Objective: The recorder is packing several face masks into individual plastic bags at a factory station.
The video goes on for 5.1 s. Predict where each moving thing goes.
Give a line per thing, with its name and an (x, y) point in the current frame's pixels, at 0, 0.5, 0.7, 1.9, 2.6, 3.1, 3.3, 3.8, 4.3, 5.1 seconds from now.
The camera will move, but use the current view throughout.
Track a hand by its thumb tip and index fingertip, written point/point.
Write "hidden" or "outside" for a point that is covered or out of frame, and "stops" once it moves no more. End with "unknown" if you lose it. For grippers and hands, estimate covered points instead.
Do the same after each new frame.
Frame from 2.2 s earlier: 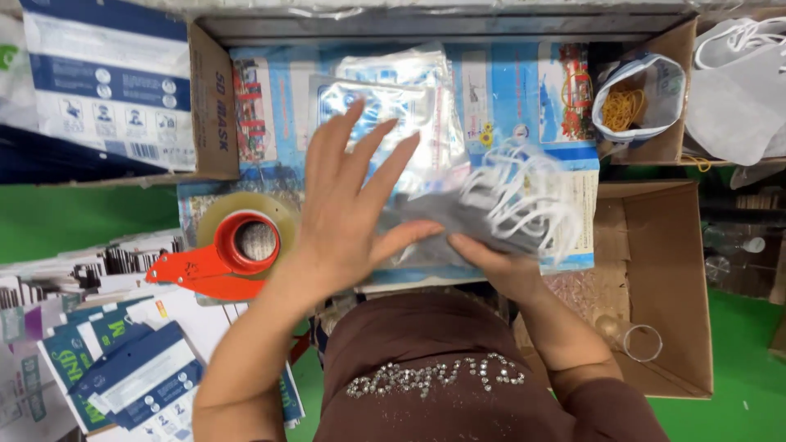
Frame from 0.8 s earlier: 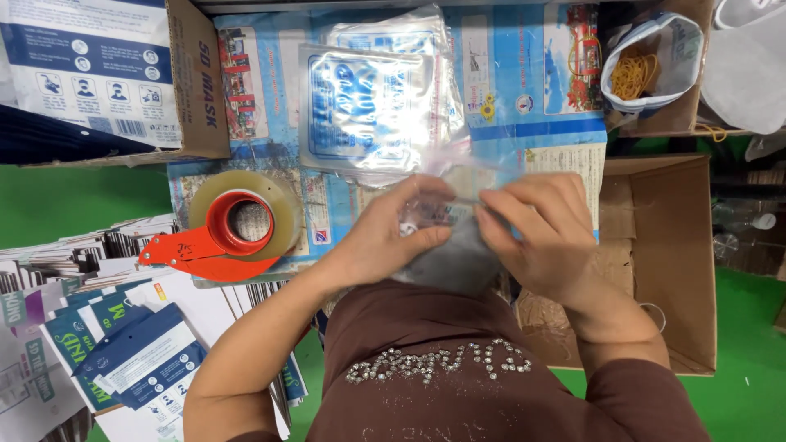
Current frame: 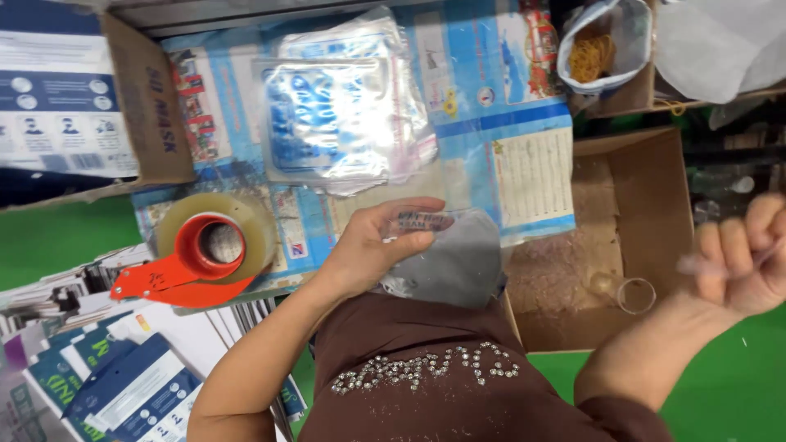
stack of grey face masks: (448, 262) (482, 261) (472, 282) (370, 121) hidden hidden hidden hidden hidden hidden
clear printed plastic bag: (445, 249) (482, 248) (467, 275) (362, 118) hidden hidden hidden hidden hidden hidden
stack of grey face masks: hidden hidden hidden outside outside outside (329, 127) (390, 232) (395, 210) (404, 233)
left hand: (427, 240)/(438, 201) (450, 220)/(469, 203) (430, 231)/(455, 209) (302, 135)/(293, 124) (392, 229)/(397, 214) (349, 218)/(311, 160) (364, 186)/(340, 133) (393, 234)/(380, 179) (392, 262)/(401, 227) (414, 246)/(421, 215)
right hand: (748, 229)/(743, 230) (539, 242)/(537, 203) (514, 231)/(508, 216) (588, 152)/(589, 139) outside outside (422, 155)/(415, 111) (426, 238)/(423, 195) (427, 250)/(433, 207) (422, 235)/(422, 189)

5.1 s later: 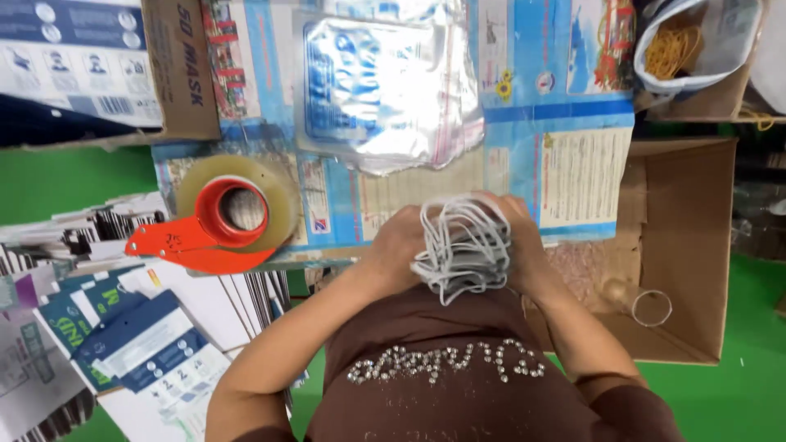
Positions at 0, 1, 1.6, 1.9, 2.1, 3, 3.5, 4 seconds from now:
stack of grey face masks: (464, 246) (518, 109) (507, 169) (510, 226) (501, 279) (498, 240) (505, 317) (541, 267)
clear printed plastic bag: (375, 86) (380, 87) (414, 185) (426, 260) (487, 312) (521, 256) (527, 322) (577, 262)
left hand: (453, 250)/(465, 220) (425, 113)/(416, 86) (448, 199)/(451, 185) (457, 234)/(442, 176) (480, 275)/(487, 244) (466, 225)/(444, 221) (468, 240)/(456, 163) (470, 218)/(481, 193)
right hand: (460, 239)/(467, 192) (486, 138)/(480, 122) (481, 191)/(481, 164) (471, 236)/(484, 206) (464, 257)/(458, 223) (503, 217)/(511, 215) (480, 186)/(484, 164) (612, 268)/(605, 271)

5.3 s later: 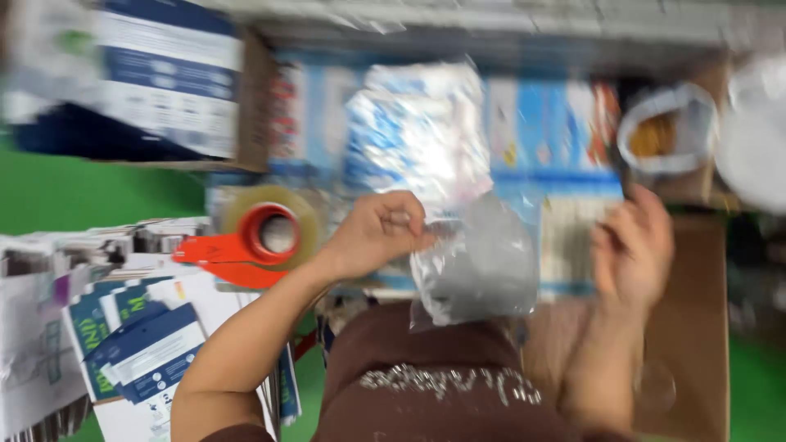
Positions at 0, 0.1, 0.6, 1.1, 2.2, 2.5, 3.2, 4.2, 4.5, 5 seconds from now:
stack of grey face masks: (479, 264) (428, 147) hidden hidden hidden hidden hidden hidden hidden hidden
clear printed plastic bag: (474, 260) (420, 143) hidden hidden hidden hidden hidden hidden hidden hidden
stack of grey face masks: hidden outside outside outside (497, 251) (447, 239) (455, 272) (495, 151) (493, 194) (475, 265)
clear printed plastic bag: (411, 147) (411, 147) (411, 147) (411, 147) (411, 147) (411, 147) (411, 147) (401, 98) (409, 141) (428, 207)
left hand: (423, 229)/(408, 225) (364, 161)/(344, 159) (439, 177)/(443, 164) (388, 239)/(391, 228) (418, 255)/(422, 184) (435, 274)/(439, 233) (440, 269)/(460, 242) (431, 125)/(429, 119) (459, 217)/(462, 203) (471, 261)/(493, 234)
right hand: (599, 218)/(612, 202) (596, 220)/(601, 202) (529, 132)/(541, 91) outside (481, 270)/(483, 222) (459, 265)/(473, 220) (452, 247)/(457, 217) (474, 171)/(488, 142) (477, 220)/(473, 201) (461, 275)/(452, 237)

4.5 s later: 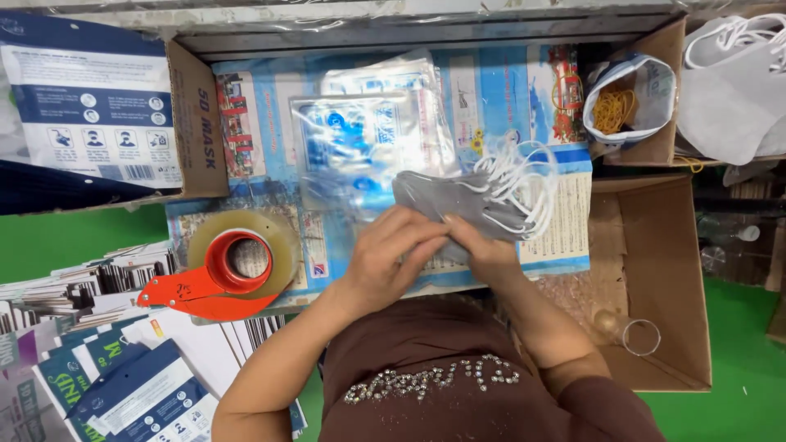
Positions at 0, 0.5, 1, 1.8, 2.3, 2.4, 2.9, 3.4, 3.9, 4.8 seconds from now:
stack of grey face masks: (469, 203) (462, 284) (438, 281) (440, 291) (452, 292) (450, 283) (466, 284) (462, 324) (444, 316) outside
clear printed plastic bag: (375, 196) (404, 252) (428, 297) (439, 271) (452, 277) (448, 266) (464, 268) (459, 320) (441, 310) outside
left hand: (439, 242)/(439, 229) (457, 284)/(474, 255) (447, 294)/(430, 265) (439, 257)/(439, 226) (439, 262)/(430, 193) (428, 256)/(424, 193) (440, 239)/(454, 220) (409, 276)/(429, 264) (388, 292)/(387, 281) (317, 194)/(309, 169)
right hand: (458, 232)/(451, 213) (450, 290)/(436, 254) (458, 283)/(446, 262) (457, 237)/(461, 223) (457, 206)/(457, 189) (523, 194)/(526, 187) (603, 265)/(603, 271) (501, 273)/(495, 263) (489, 287)/(491, 273) unknown

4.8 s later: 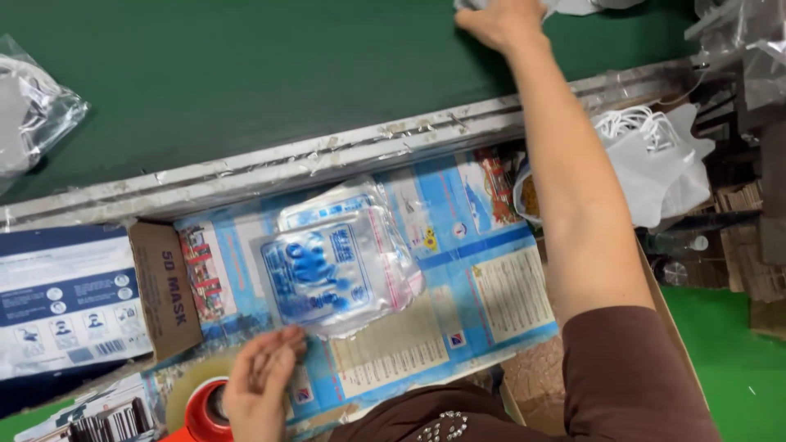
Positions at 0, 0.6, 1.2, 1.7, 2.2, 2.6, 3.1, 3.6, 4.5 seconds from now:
stack of grey face masks: hidden (375, 330) (433, 427) (412, 427) outside (401, 276) (419, 314) (428, 429) (403, 422)
clear printed plastic bag: (329, 273) (329, 273) (329, 273) (329, 273) (329, 273) (309, 286) (327, 359) (353, 375) (405, 408)
left hand: (286, 355)/(276, 331) (371, 348)/(348, 310) outside/(382, 374) (411, 418)/(410, 384) (401, 413)/(414, 392) (346, 290)/(342, 286) (385, 375)/(379, 365) outside/(427, 418) (407, 414)/(395, 394)

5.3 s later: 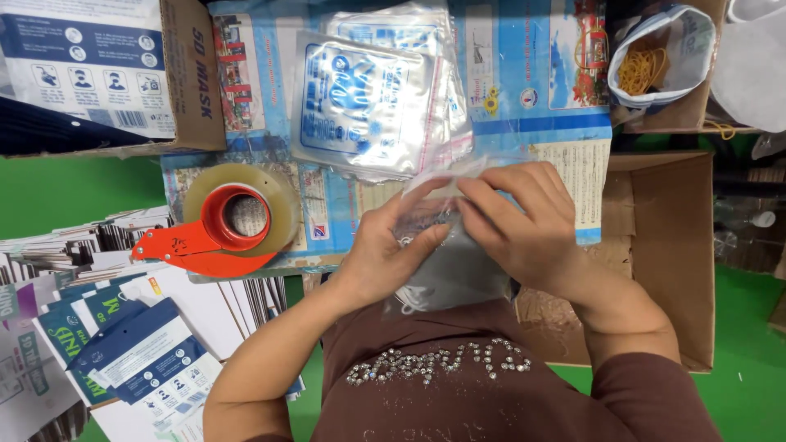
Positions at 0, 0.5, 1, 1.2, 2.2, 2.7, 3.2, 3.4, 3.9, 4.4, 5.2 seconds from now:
stack of grey face masks: (452, 268) (456, 255) (469, 250) (494, 271) (474, 256) outside hidden hidden hidden hidden hidden
clear printed plastic bag: (450, 243) (454, 239) (468, 235) (490, 256) (469, 253) outside hidden hidden hidden hidden hidden
stack of grey face masks: hidden hidden hidden hidden hidden hidden outside outside (421, 218) (442, 234) (439, 266)
left hand: (446, 231)/(445, 178) (437, 226)/(433, 172) (441, 214)/(455, 189) (463, 234)/(478, 207) (414, 251)/(402, 243) (338, 76)/(309, 30) (349, 173)/(350, 162) (375, 157)/(371, 136) (409, 220)/(408, 178) (405, 280)/(419, 225) (422, 259)/(446, 228)
right hand: (467, 203)/(468, 183) (540, 167)/(546, 159) (608, 256)/(614, 254) (547, 245)/(541, 211) (519, 212)/(523, 192) outside outside outside (449, 229)/(455, 165) (449, 262)/(457, 224) (440, 241)/(439, 198)

